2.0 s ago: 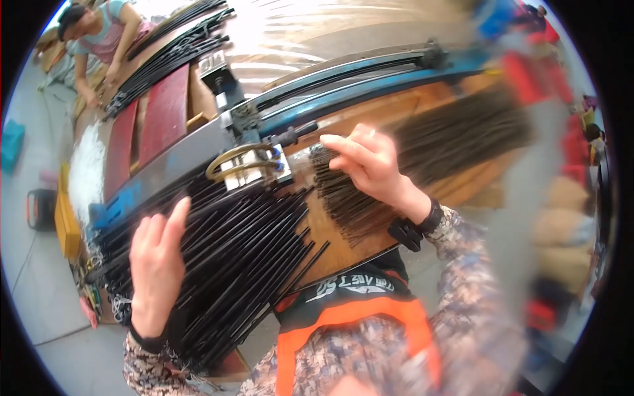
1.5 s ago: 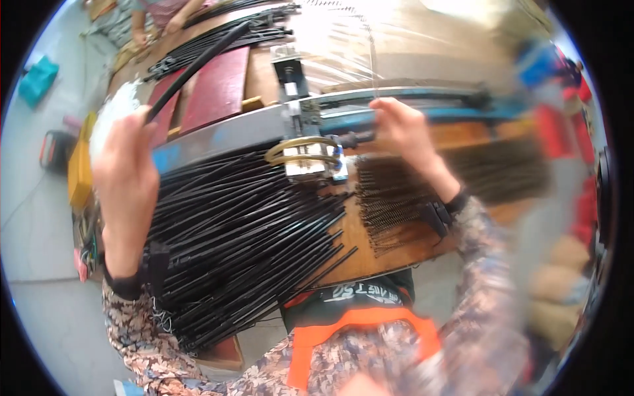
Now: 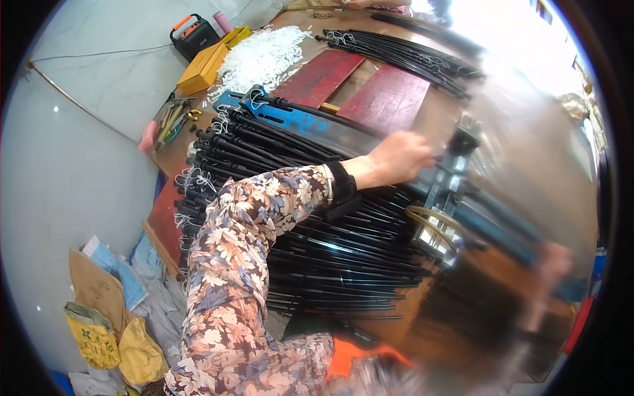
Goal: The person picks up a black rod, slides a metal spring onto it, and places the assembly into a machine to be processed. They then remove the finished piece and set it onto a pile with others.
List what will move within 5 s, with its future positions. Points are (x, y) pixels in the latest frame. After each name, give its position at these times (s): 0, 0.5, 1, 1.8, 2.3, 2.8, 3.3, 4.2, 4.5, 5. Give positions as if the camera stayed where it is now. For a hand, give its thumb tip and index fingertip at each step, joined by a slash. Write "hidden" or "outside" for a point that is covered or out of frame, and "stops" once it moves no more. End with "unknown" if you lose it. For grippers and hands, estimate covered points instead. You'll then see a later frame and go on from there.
black rod: (362, 129) (367, 126) (386, 137) (367, 91) hidden hidden hidden hidden hidden hidden
black rod: hidden hidden hidden hidden (349, 265) (396, 268) (471, 212) (398, 191) (390, 215) (390, 228)
long metal spring: hidden hidden hidden hidden (468, 306) (468, 320) (508, 304) (506, 281) (481, 296) (468, 296)
black machine lever: (474, 238) (474, 238) (473, 246) (480, 250) stops
left hand: (431, 166)/(421, 161) (424, 156)/(418, 153) (424, 158)/(416, 156) (369, 257)/(371, 252) (371, 276)/(396, 269) (419, 287)/(440, 286) (474, 236)/(495, 238) (413, 210)/(442, 204) (405, 233)/(438, 233) (409, 236)/(436, 238)
right hand: (549, 249)/(551, 247) (500, 269)/(505, 257) (473, 254)/(477, 240) (448, 290)/(449, 287) (437, 294)/(440, 285) (444, 306)/(464, 292) (490, 293)/(522, 278) (504, 285)/(508, 280) (466, 277)/(478, 267) (450, 278)/(472, 259)

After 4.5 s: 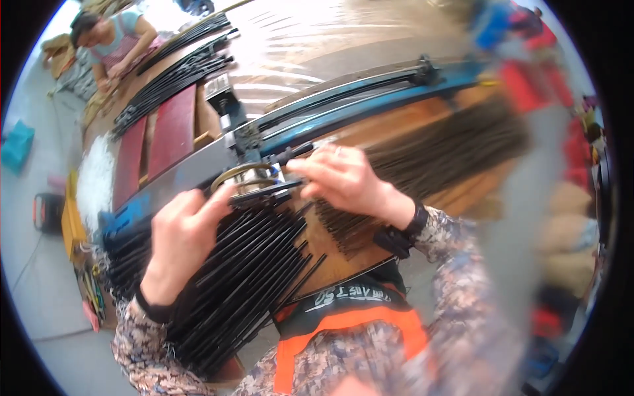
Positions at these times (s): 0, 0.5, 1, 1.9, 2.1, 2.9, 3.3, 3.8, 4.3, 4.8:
black rod: (188, 216) (200, 221) (96, 213) (155, 173) (159, 175) (169, 170) (175, 173) (151, 167) hidden hidden
long metal spring: (337, 174) (322, 187) (193, 65) hidden hidden hidden hidden hidden hidden hidden
black machine lever: (301, 149) (301, 149) (301, 149) (301, 149) (301, 149) (301, 149) (298, 153) (285, 172) stops
left hand: (218, 210)/(229, 187) (225, 208)/(236, 190) (102, 209)/(98, 193) (206, 148)/(206, 141) (215, 142)/(213, 148) (219, 142)/(214, 147) (220, 141)/(211, 148) (185, 162)/(184, 158) (278, 240)/(277, 236) (276, 245)/(274, 242)
right hand: (307, 178)/(300, 164) (292, 194)/(285, 166) (241, 122)/(237, 118) (405, 70)/(405, 68) (412, 73)/(412, 71) (353, 157)/(345, 140) (325, 159)/(317, 150) (343, 216)/(344, 205) (332, 196)/(338, 193) (326, 194)/(334, 194)

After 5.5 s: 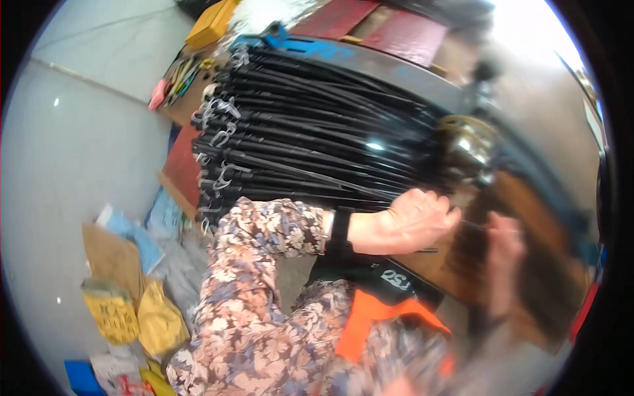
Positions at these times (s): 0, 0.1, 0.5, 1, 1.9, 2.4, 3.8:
black rod: (352, 188) (389, 178) (497, 153) (497, 140) (473, 117) (439, 92) (366, 51)
long metal spring: hidden hidden (540, 266) (535, 264) (532, 221) (516, 200) hidden
left hand: (435, 220)/(440, 213) (449, 217)/(459, 211) (499, 174)/(520, 182) (494, 168)/(520, 178) (477, 135)/(510, 143) (442, 100)/(467, 108) (416, 78)/(425, 74)
right hand: (491, 227)/(492, 215) (492, 235)/(508, 217) (526, 243)/(552, 230) (544, 254)/(553, 253) (513, 211)/(543, 196) (509, 192)/(523, 177) (563, 199)/(563, 196)

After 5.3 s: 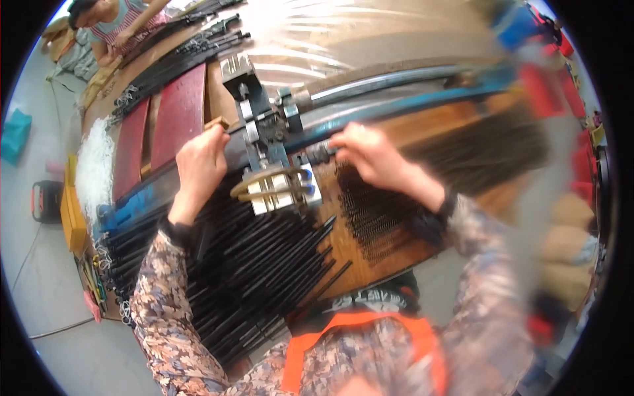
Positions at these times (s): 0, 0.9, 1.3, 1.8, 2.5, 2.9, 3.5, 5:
black rod: hidden hidden hidden (247, 263) (278, 216) (284, 148) (250, 159) (323, 103)
long metal spring: hidden hidden hidden (384, 194) (437, 199) (426, 161) (427, 167) (443, 145)
left hand: (225, 131)/(221, 134) (225, 229)/(217, 225) (239, 237)/(231, 232) (280, 252)/(286, 232) (328, 214)/(343, 198) (320, 152)/(347, 131) (314, 169)/(332, 153) (340, 113)/(374, 97)
right hand: (339, 157)/(334, 144) (353, 172)/(352, 162) (353, 195)/(349, 189) (351, 211)/(344, 200) (396, 194)/(403, 168) (416, 169)/(424, 135) (421, 169)/(418, 162) (449, 164)/(454, 143)

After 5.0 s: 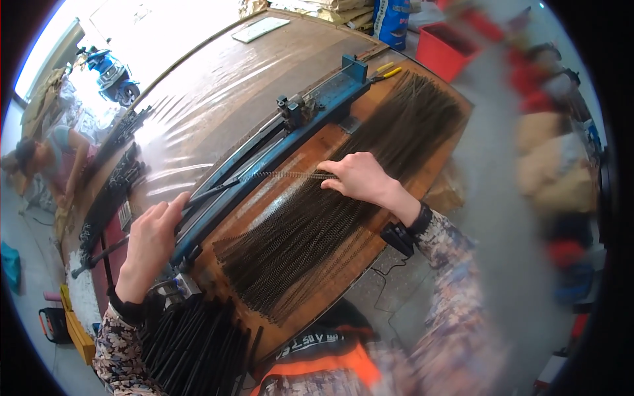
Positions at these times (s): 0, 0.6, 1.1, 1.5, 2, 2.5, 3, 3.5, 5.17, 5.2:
black rod: (154, 224) (138, 253) (145, 290) (112, 306) (138, 331) (82, 316) (75, 353) (95, 345) (124, 285) (124, 284)
long metal spring: (307, 175) (279, 196) (261, 237) (191, 223) (206, 282) (154, 192) (80, 212) (83, 218) hidden hidden
left hand: (175, 220)/(187, 194) (157, 249)/(164, 233) (158, 282)/(165, 266) (128, 294)/(126, 278) (150, 325)/(148, 305) (86, 317)/(80, 307) (75, 348)/(69, 342) (96, 337)/(89, 329) (147, 255)/(146, 256) (146, 256)/(145, 257)
right hand: (323, 189)/(319, 165) (295, 193)/(295, 186) (248, 237)/(232, 226) (221, 258)/(205, 222) (196, 290)/(176, 271) (219, 208)/(211, 202) (144, 239)/(148, 235) (144, 249)/(148, 243) (229, 244)/(213, 233) (224, 246)/(209, 235)

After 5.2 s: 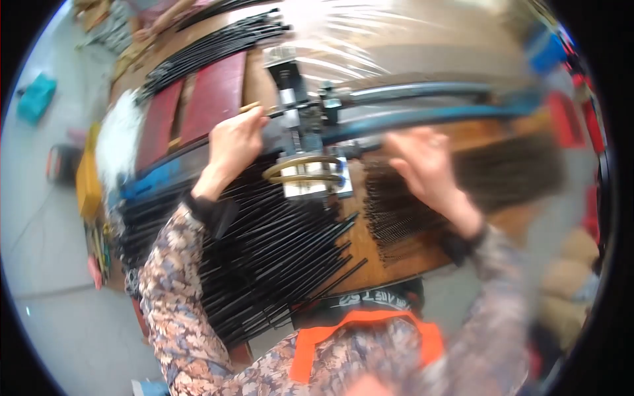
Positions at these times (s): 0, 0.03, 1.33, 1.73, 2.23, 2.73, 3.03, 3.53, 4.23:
black rod: hidden hidden (280, 269) (282, 263) (288, 145) (245, 161) (228, 171) (108, 189) (128, 216)
long metal spring: hidden hidden (402, 199) (416, 217) (448, 160) (424, 164) (414, 156) outside (221, 40)
left hand: (267, 117)/(263, 117) (265, 118)/(261, 118) (307, 255)/(307, 245) (310, 249)/(326, 231) (317, 159)/(347, 140) (283, 165)/(311, 147) (264, 171)/(288, 150) (114, 186)/(108, 168) (137, 211)/(130, 195)
right hand: (396, 160)/(392, 139) (388, 159)/(384, 139) (368, 211)/(361, 204) (370, 225)/(359, 208) (435, 157)/(447, 134) (401, 175)/(406, 151) (388, 167)/(392, 137) (321, 100)/(315, 95) (292, 112)/(296, 107)

